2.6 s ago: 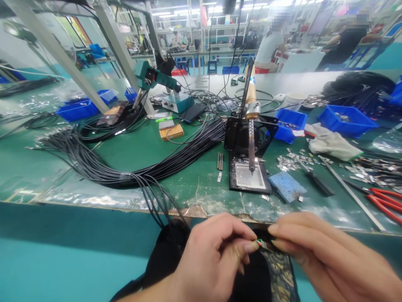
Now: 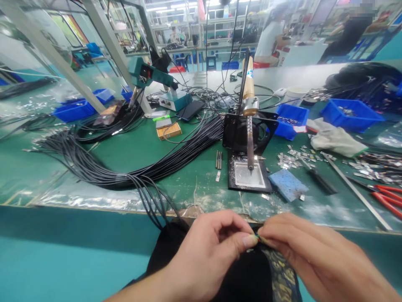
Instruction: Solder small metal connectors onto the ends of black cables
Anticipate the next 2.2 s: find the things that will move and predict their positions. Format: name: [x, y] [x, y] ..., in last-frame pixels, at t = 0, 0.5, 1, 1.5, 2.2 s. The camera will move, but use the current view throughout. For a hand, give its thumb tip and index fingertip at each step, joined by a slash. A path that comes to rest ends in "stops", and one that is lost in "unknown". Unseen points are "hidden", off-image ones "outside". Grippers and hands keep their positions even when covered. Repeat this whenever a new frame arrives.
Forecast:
black cable with small metal connector: [258, 237] [256, 229] [253, 226] [254, 227] [255, 221]
left hand: [259, 236]/[258, 243] [256, 229]/[252, 235] [255, 223]/[252, 234] [256, 225]/[251, 233] [255, 219]/[254, 231]
right hand: [277, 239]/[260, 244] [262, 230]/[253, 235] [256, 228]/[257, 244] [257, 229]/[254, 241] [260, 223]/[259, 237]

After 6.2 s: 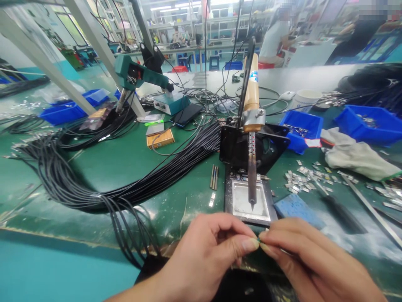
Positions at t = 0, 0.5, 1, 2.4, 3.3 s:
black cable with small metal connector: [259, 241] [259, 240] [262, 240] [262, 241] [259, 230]
left hand: [263, 241]/[261, 246] [261, 240]/[261, 249] [263, 239]/[259, 247] [270, 240]/[261, 253] [264, 231]/[257, 243]
right hand: [270, 252]/[263, 245] [268, 251]/[263, 253] [281, 245]/[281, 250] [264, 236]/[266, 254] [275, 249]/[279, 248]

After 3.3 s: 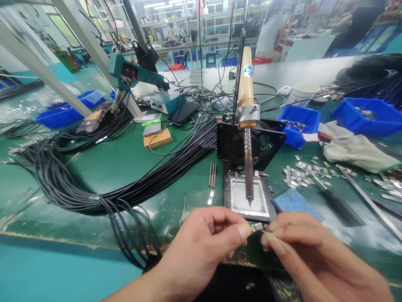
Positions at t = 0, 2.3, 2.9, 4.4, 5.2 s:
black cable with small metal connector: [256, 227] [253, 222] [251, 214] [252, 208] [252, 207]
left hand: [261, 228]/[254, 240] [257, 222]/[250, 233] [254, 215]/[250, 225] [253, 207]/[249, 217] [251, 208]/[248, 216]
right hand: [273, 245]/[276, 245] [267, 238]/[266, 244] [262, 231]/[262, 234] [260, 221]/[262, 228] [261, 222]/[260, 226]

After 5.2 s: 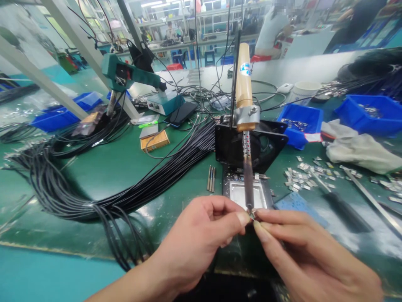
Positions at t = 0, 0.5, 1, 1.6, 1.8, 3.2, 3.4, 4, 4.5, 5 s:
black cable with small metal connector: [252, 216] [252, 215] [251, 216] [252, 215] [252, 215] [251, 216] [252, 216] [252, 224] outside outside
blue sponge: [297, 206] [297, 206] [297, 206] [297, 206] [297, 206] [297, 206] [297, 206] [297, 206] [296, 216] [278, 229]
left hand: [252, 217]/[248, 226] [252, 217]/[248, 226] [253, 217]/[249, 227] [254, 217]/[250, 227] [254, 215]/[250, 227] [251, 217]/[248, 229] [253, 217]/[249, 229] [254, 226]/[249, 235] outside outside/[253, 276]
right hand: [262, 231]/[261, 237] [263, 233]/[264, 238] [263, 231]/[262, 238] [261, 230]/[261, 236] [261, 231]/[262, 237] [263, 232]/[262, 237] [264, 231]/[264, 237] [268, 246]/[269, 253] [300, 206]/[306, 207] unknown

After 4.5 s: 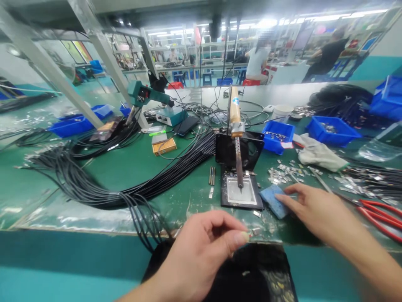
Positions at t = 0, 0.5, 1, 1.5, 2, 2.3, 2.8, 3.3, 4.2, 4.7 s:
black cable with small metal connector: [250, 235] [255, 264] [237, 228] [235, 232] [233, 232] [235, 242] [254, 261] [254, 269] [252, 268] [250, 261]
blue sponge: [276, 200] [260, 204] [238, 208] [237, 213] [237, 210] [268, 212] [274, 213] stops
left hand: [250, 231]/[248, 236] [253, 270]/[242, 226] [235, 236]/[226, 197] [234, 233]/[226, 201] [233, 236]/[224, 202] [236, 242]/[233, 228] [251, 262]/[254, 268] [250, 268]/[255, 276] [249, 267]/[255, 278] [246, 263]/[248, 272]

